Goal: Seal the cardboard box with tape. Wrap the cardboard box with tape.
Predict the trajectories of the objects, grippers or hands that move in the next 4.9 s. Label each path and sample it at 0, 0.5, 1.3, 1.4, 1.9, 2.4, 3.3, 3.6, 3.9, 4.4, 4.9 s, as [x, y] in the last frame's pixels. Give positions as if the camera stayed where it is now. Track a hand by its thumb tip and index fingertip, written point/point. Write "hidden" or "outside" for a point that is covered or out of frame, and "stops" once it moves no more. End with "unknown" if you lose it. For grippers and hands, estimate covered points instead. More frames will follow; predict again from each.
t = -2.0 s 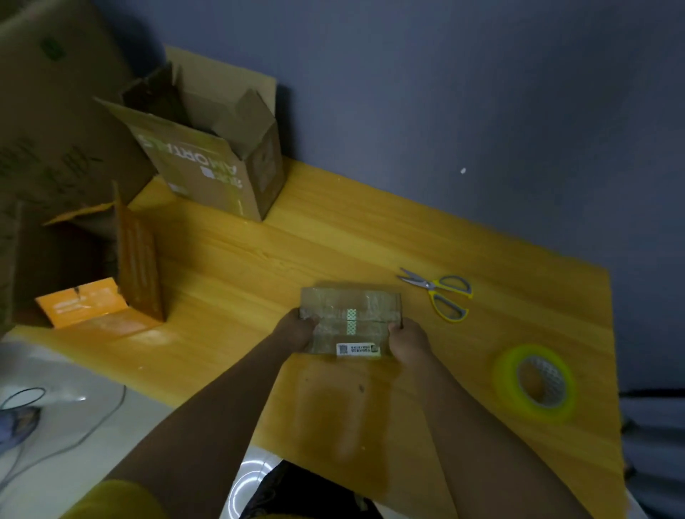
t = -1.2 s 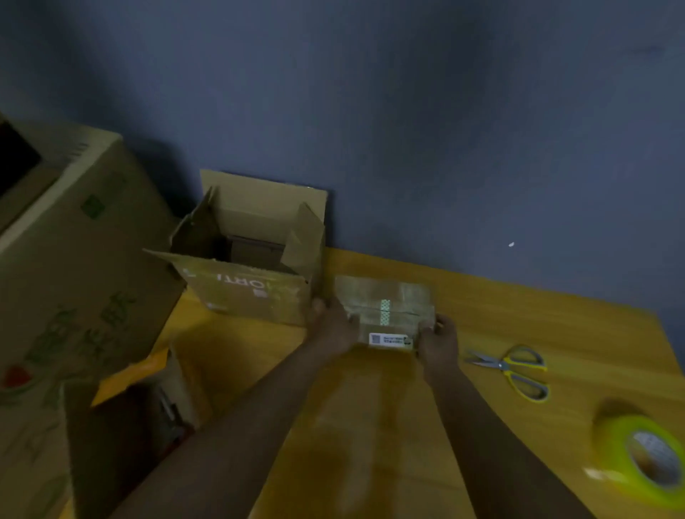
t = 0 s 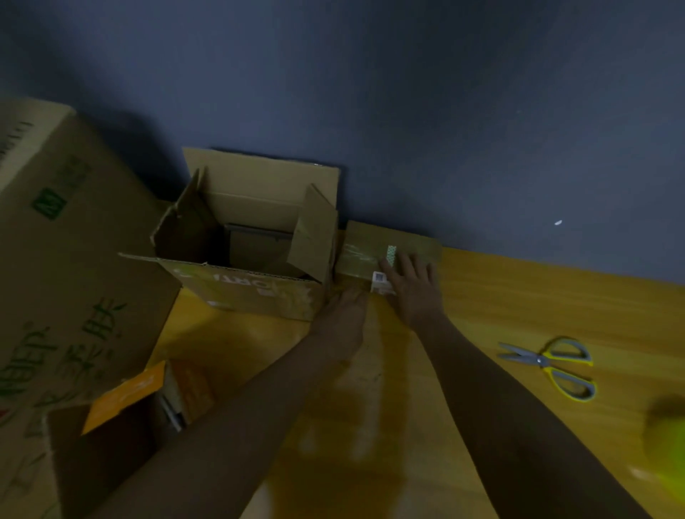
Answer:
small brown cardboard box with labels: [387, 259] [390, 264] [390, 264] [390, 264] [390, 264] [390, 264] [391, 261] [404, 290] [424, 392] [429, 435] [429, 435]
open orange cardboard box: [126, 433] [126, 433] [189, 445] [185, 447] [191, 467] [279, 505] outside stops
yellow roll of packing tape: [669, 452] [669, 452] [669, 452] [669, 452] [669, 452] [669, 452] [669, 452] [669, 452] [669, 452] [669, 452] outside
left hand: [355, 316]/[366, 283] [349, 327]/[358, 308] [127, 443]/[161, 406] [118, 459]/[147, 419] [112, 487]/[118, 424] [220, 471]/[229, 415] [385, 278]/[368, 253] [389, 298]/[367, 285] [413, 410]/[379, 375] [579, 475]/[571, 427] [662, 457]/[653, 404]
right hand: [386, 289]/[385, 256] [389, 322]/[388, 280] [184, 473]/[210, 423] [176, 487]/[219, 430] [232, 475]/[238, 460] [356, 445]/[357, 435] [429, 273]/[433, 266] [434, 302]/[438, 295] [467, 404]/[468, 403] outside outside

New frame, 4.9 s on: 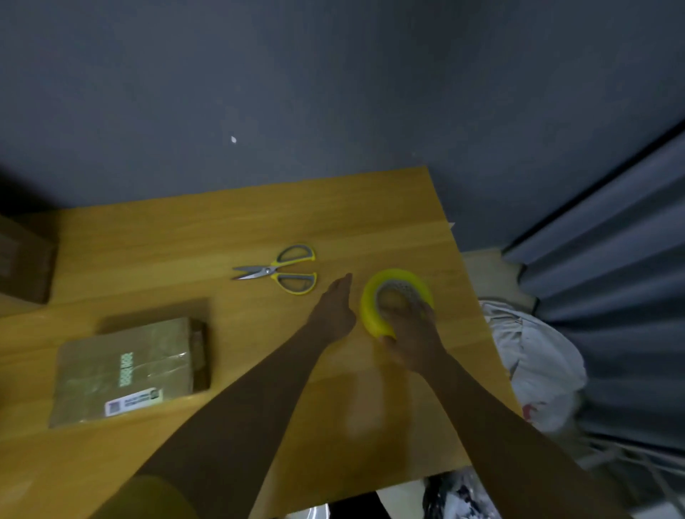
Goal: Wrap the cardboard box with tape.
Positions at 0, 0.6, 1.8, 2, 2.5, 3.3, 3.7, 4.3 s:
yellow roll of packing tape: [396, 303] [383, 299] [82, 263] [34, 255] outside outside outside outside
left hand: [343, 313]/[345, 274] [369, 312]/[378, 310] [25, 257]/[43, 259] outside outside outside outside outside
right hand: [380, 319]/[376, 292] [379, 315]/[381, 297] [62, 282]/[65, 261] [27, 275]/outside outside outside outside outside

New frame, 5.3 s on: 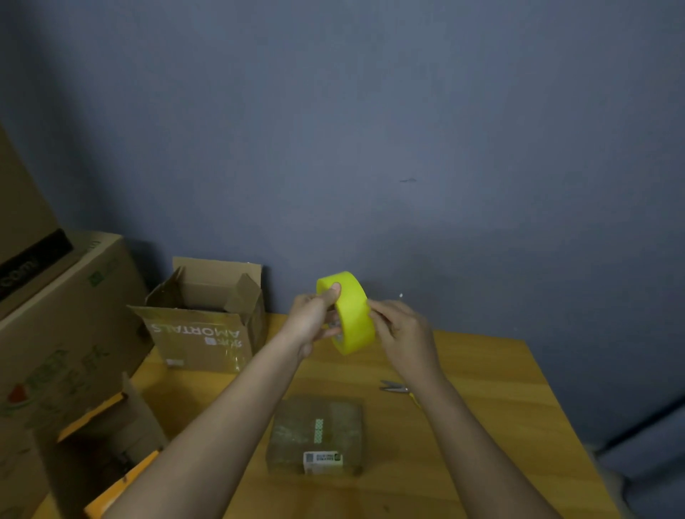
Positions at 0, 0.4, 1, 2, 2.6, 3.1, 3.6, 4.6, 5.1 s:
yellow roll of packing tape: [347, 312] [339, 322] [332, 319] [333, 315] [333, 309] [345, 314] [360, 331] [369, 358] [366, 349]
left hand: [339, 284]/[344, 298] [331, 291]/[332, 304] [324, 289]/[325, 305] [325, 283]/[325, 298] [335, 280]/[337, 291] [330, 298]/[338, 312] [359, 324]/[368, 279] [374, 313]/[363, 311] [369, 309]/[364, 308]
right hand: [371, 315]/[365, 305] [364, 312]/[359, 304] [357, 308]/[354, 308] [345, 308]/[353, 307] [349, 287]/[354, 298] [358, 281]/[353, 286] [365, 287]/[362, 298] [372, 303]/[363, 307] [378, 307]/[381, 275]

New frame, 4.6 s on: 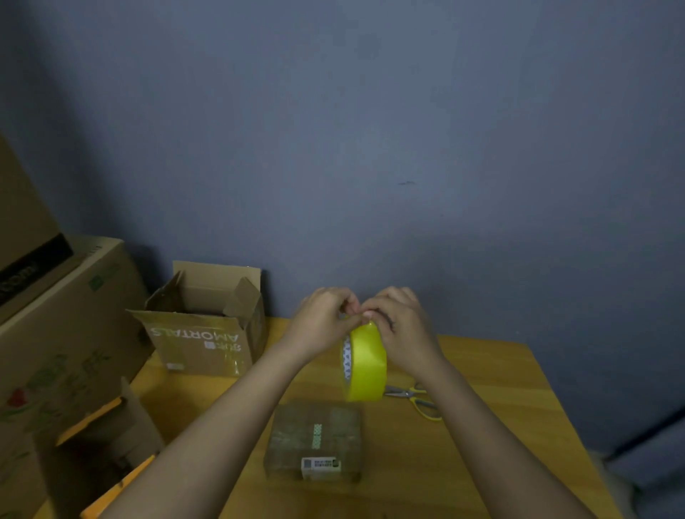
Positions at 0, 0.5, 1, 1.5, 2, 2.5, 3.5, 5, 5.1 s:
small brown cardboard box with labels: [316, 442] [316, 442] [316, 442] [316, 442] [316, 442] [307, 434] [300, 464] stops
yellow roll of packing tape: [364, 362] [361, 353] [365, 356] [382, 402] [375, 470] [353, 451] [337, 385] [343, 384] [357, 391]
left hand: [370, 316]/[358, 314] [365, 312]/[359, 311] [367, 320]/[363, 318] [353, 352]/[349, 354] [348, 415]/[350, 417] [343, 408]/[335, 414] [300, 359]/[296, 364] [297, 353]/[291, 363] [288, 346]/[281, 356]
right hand: [367, 306]/[358, 310] [374, 310]/[376, 278] [355, 386]/[361, 359] [381, 395]/[383, 393] [378, 436]/[376, 452] [348, 423]/[353, 444] [337, 365]/[353, 384] [336, 350]/[350, 359] [337, 364]/[360, 369]

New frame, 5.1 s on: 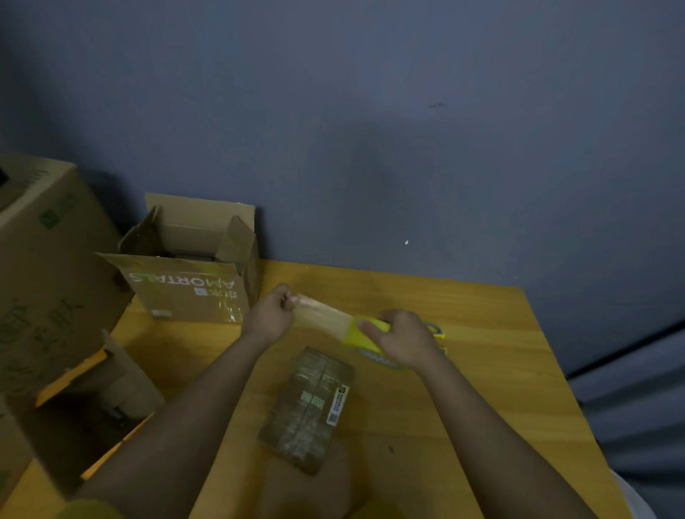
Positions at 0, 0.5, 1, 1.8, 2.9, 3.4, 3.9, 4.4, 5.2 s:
yellow roll of packing tape: [377, 344] [382, 383] [386, 406] [379, 404] stops
left hand: [297, 295]/[291, 307] [301, 319]/[295, 329] [294, 344]/[288, 354] [289, 348]/[284, 358] [285, 355]/[281, 364] [290, 354]/[278, 366] [279, 365]/[277, 370] [296, 361]/[294, 351] [325, 363]/[322, 344]
right hand: [357, 317]/[376, 320] [360, 349]/[381, 348] [359, 372]/[388, 392] [350, 373]/[380, 387] [345, 371]/[373, 383] [344, 373]/[371, 382] [344, 372]/[372, 381] [343, 373]/[370, 382] [343, 372]/[373, 375]

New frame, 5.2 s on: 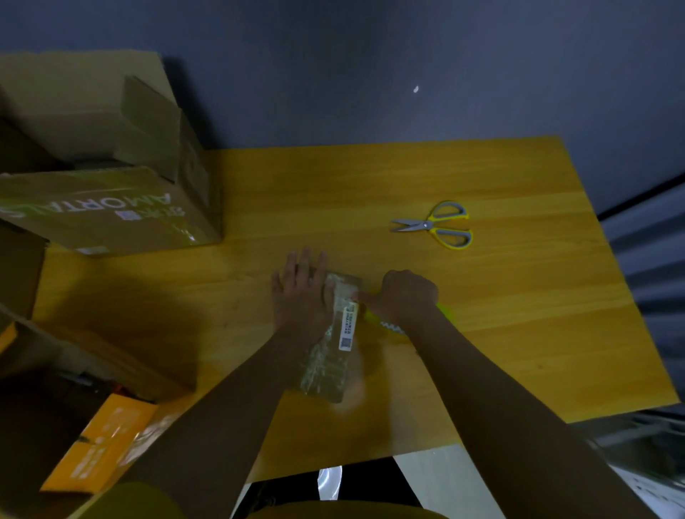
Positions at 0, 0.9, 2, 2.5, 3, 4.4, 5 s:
small brown cardboard box with labels: [323, 336] [319, 335] [293, 258] [311, 219] [296, 184] [289, 353] [274, 358]
yellow roll of packing tape: [402, 317] [410, 317] [458, 223] [454, 191] [458, 154] [355, 315] [318, 319]
left hand: [329, 279]/[320, 255] [367, 329]/[331, 264] [329, 224]/[276, 129] [332, 159]/[276, 6] [313, 95]/outside [286, 290]/[260, 281] [267, 326]/[265, 277]
right hand: [354, 288]/[391, 282] [388, 294]/[426, 312] [412, 188]/[446, 185] [411, 129]/[449, 159] [404, 83]/[425, 116] [328, 302]/[344, 279] [292, 297]/[311, 284]

